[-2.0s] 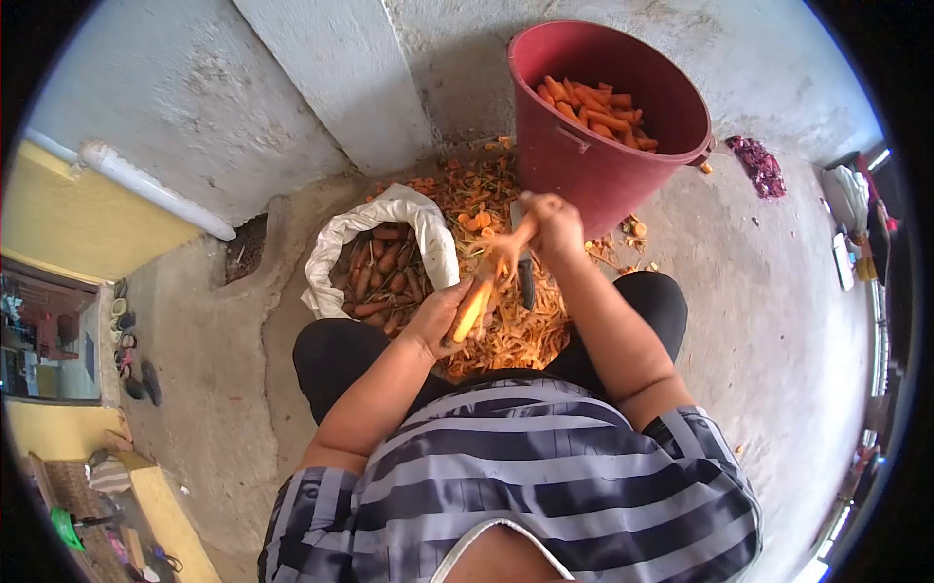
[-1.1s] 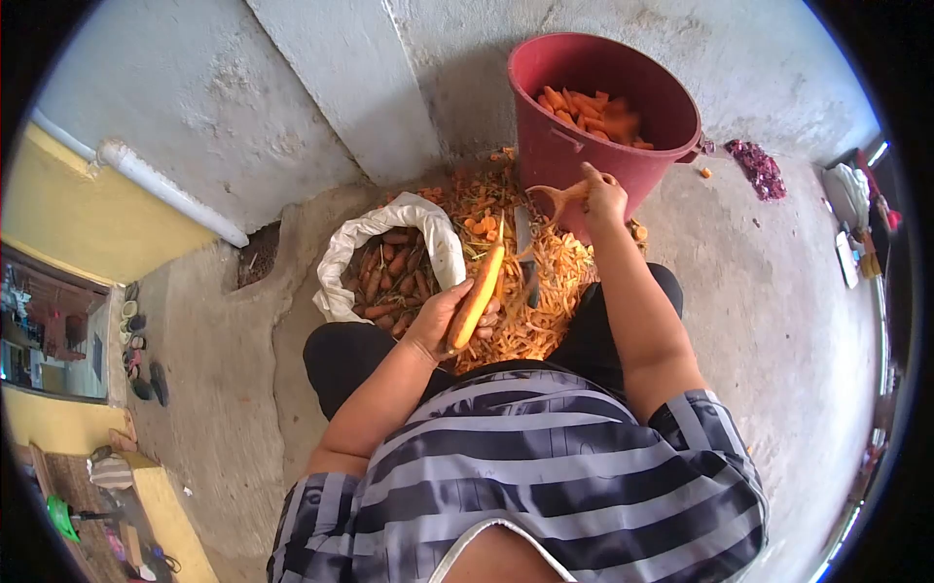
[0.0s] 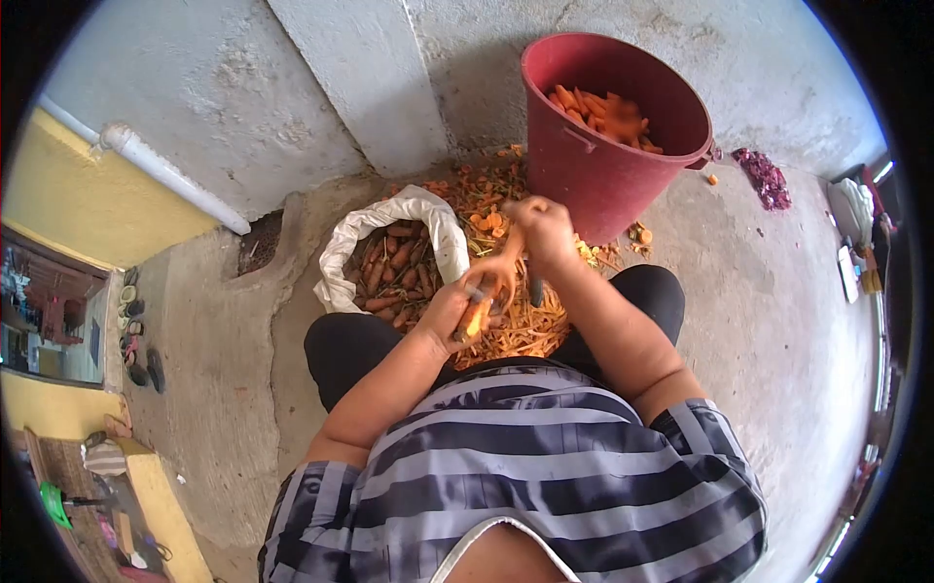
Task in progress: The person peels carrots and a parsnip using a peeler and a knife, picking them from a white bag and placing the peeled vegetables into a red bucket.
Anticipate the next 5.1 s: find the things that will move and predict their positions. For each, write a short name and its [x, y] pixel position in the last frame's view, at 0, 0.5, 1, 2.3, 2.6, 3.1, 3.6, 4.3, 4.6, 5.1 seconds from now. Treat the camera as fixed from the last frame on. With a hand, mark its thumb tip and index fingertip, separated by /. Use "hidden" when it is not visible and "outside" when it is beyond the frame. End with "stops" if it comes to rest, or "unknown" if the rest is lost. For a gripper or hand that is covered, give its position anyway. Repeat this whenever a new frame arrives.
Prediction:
orange Y-shaped peeler: [508, 258] [495, 290] [532, 223] [505, 261] [536, 214] [511, 240] [484, 293] [468, 259] [509, 206] [506, 246]
black-handled knife: [534, 271] [534, 271] [534, 271] [534, 271] [534, 271] [534, 271] [534, 271] [534, 271] [534, 271] [521, 237]
slender carrot with thin stem: [479, 303] [481, 286] [474, 287] [473, 291] [477, 300] [474, 302] [469, 286] [453, 290] [451, 269] [446, 255]
left hand: [476, 266]/[498, 266] [472, 259]/[496, 262] [473, 267]/[494, 270] [470, 265]/[493, 268] [478, 273]/[497, 271] [472, 273]/[495, 277] [465, 263]/[490, 266] [448, 257]/[466, 262] [443, 244]/[464, 248] [445, 242]/[454, 240]
right hand: [508, 206]/[513, 213] [494, 233]/[500, 243] [544, 174]/[554, 188] [509, 207]/[516, 219] [548, 177]/[553, 182] [516, 194]/[523, 202] [476, 243]/[486, 251] [457, 222]/[466, 227] [515, 183]/[518, 195] [530, 268]/[541, 240]

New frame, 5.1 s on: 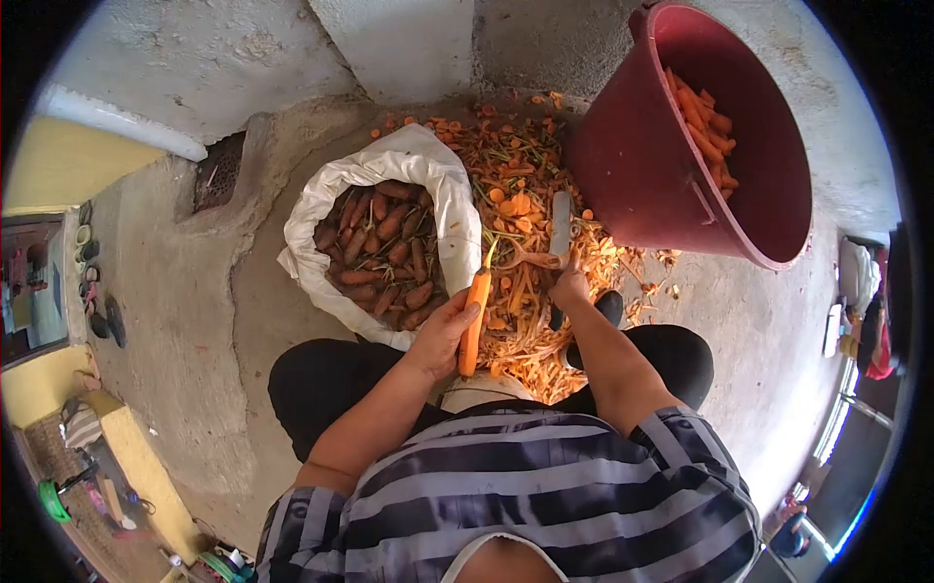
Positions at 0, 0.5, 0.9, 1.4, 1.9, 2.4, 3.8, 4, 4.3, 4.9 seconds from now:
black-handled knife: [559, 255] [603, 289] [572, 499] [572, 565] [585, 512] [553, 551] [706, 357] [750, 305] [571, 278] [572, 233]
slender carrot with thin stem: [474, 321] [486, 333] [510, 369] [517, 417] [489, 414] [496, 410] [645, 305] [760, 185] hidden hidden
left hand: [476, 305]/[486, 290] [494, 328]/[500, 306] [517, 386]/[525, 357] [529, 432]/[539, 405] [516, 405]/[498, 384] [496, 373]/[515, 358] [392, 345]/[400, 340] [328, 311]/[334, 309] [304, 273]/[314, 278] [358, 260]/[355, 266]
right hand: [555, 287]/[577, 252] [591, 273]/[598, 266] [547, 378]/[546, 361] [538, 431]/[547, 390] [547, 398]/[557, 384] [502, 487]/[560, 441] [705, 340]/[685, 333] [745, 282]/[745, 266] [550, 295]/[565, 288] [551, 248]/[571, 228]

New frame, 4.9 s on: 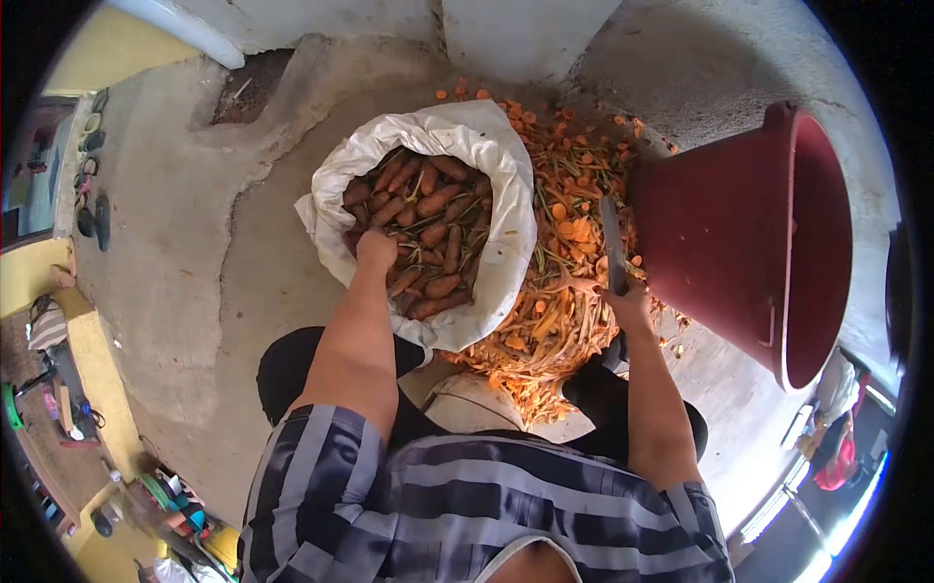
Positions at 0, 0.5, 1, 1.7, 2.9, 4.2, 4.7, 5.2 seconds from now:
orange Y-shaped peeler: [578, 283] [565, 290] [580, 301] [684, 484] [712, 407] [698, 407] [617, 495] [585, 533]
thick tapered carrot with green stalks: hidden hidden [470, 249] [598, 466] [573, 526] [568, 530] [555, 520] [564, 494]
left hand: [391, 235]/[384, 240] [434, 243]/[425, 232] [460, 273]/[464, 254] [576, 463]/[597, 467] [564, 518]/[583, 525] [573, 525]/[589, 524] [577, 517]/[589, 503] [570, 487]/[588, 484]
right hand: [601, 290]/[624, 275] [568, 302]/[580, 287] [582, 317]/[590, 302] [712, 518]/[707, 511] [747, 426]/[745, 423] [741, 425]/[735, 421] [651, 522]/[656, 505] [604, 564]/[611, 553]

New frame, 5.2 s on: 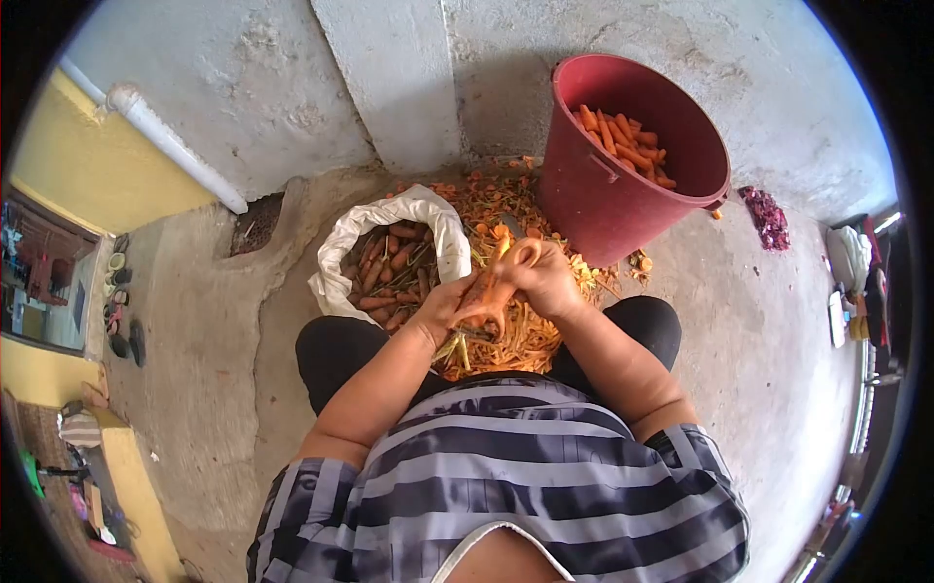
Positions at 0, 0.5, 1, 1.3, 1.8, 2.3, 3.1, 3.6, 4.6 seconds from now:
orange Y-shaped peeler: [501, 290] [526, 256] [546, 225] [541, 219] [518, 256] [515, 266] [543, 232] [556, 207] [559, 220]
thick tapered carrot with green stalks: [483, 290] [485, 286] [482, 291] [488, 302] [481, 306] [481, 310] [480, 292] stops
right hand: [498, 266]/[506, 267] [529, 228]/[537, 228] [549, 196]/[557, 201] [546, 192]/[551, 199] [518, 221]/[527, 231] [515, 232]/[522, 234] [550, 196]/[558, 207] [569, 177]/[573, 188] [573, 189]/[577, 202]

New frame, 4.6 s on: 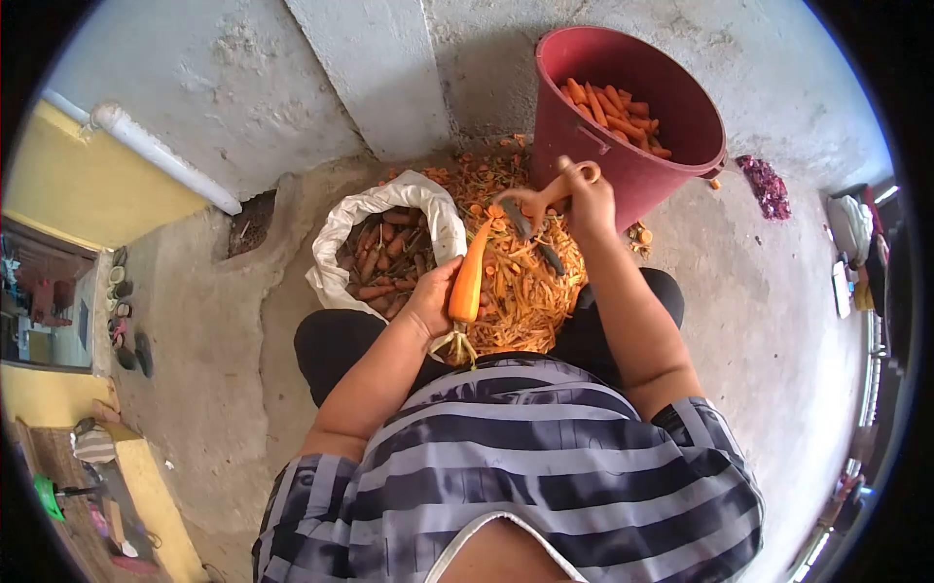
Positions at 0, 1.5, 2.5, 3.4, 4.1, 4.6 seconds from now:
orange Y-shaped peeler: [549, 195] [524, 216] stops
black-handled knife: [536, 239] [529, 229] [508, 223] [493, 233] [478, 246] [496, 223]
thick tapered carrot with green stalks: [470, 277] [451, 233] [470, 244] [462, 257] [462, 268] [465, 246]
left hand: [462, 256]/[489, 260] [460, 247]/[450, 233] [474, 262]/[467, 237] [460, 230]/[475, 240] stops
right hand: [560, 162]/[566, 175] [541, 261]/[546, 237] [500, 239]/[510, 234] [489, 272]/[510, 240] [480, 280]/[504, 255] [491, 245]/[505, 236]

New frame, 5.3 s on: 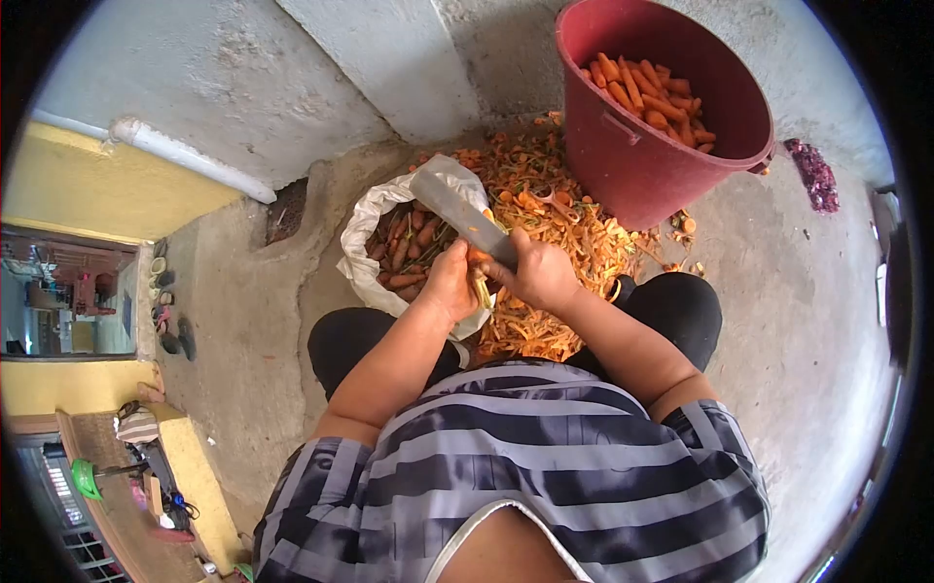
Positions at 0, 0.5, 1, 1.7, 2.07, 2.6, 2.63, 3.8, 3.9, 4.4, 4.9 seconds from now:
orange Y-shaped peeler: [559, 204] [559, 204] [559, 204] [559, 204] [559, 204] [559, 204] [559, 204] [551, 201] [554, 205] [537, 198] [480, 200]
black-handled knife: [492, 240] [525, 257] [509, 243] [529, 287] [543, 247] [544, 227] [544, 236] [541, 247] stops
thick tapered carrot with green stalks: [476, 258] [486, 258] [493, 265] [484, 280] [491, 240] hidden hidden hidden hidden hidden hidden
left hand: [462, 235]/[487, 234] [505, 276]/[490, 248] [507, 281]/[494, 264] [488, 301]/[472, 283] [468, 278]/[457, 251] [403, 257]/[406, 261] [406, 257]/[409, 261] [428, 204]/[426, 200] [429, 205]/[427, 199] [428, 186]/[433, 189] [429, 193]/[445, 196]
right hand: [490, 268]/[519, 251] [520, 249]/[505, 254] [500, 284]/[520, 258] [500, 253]/[510, 277] [507, 232]/[510, 227] [512, 235]/[532, 236] [514, 240]/[535, 241] [554, 216]/[562, 198] [556, 220]/[558, 199] [539, 201]/[544, 197] [494, 205]/[498, 186]

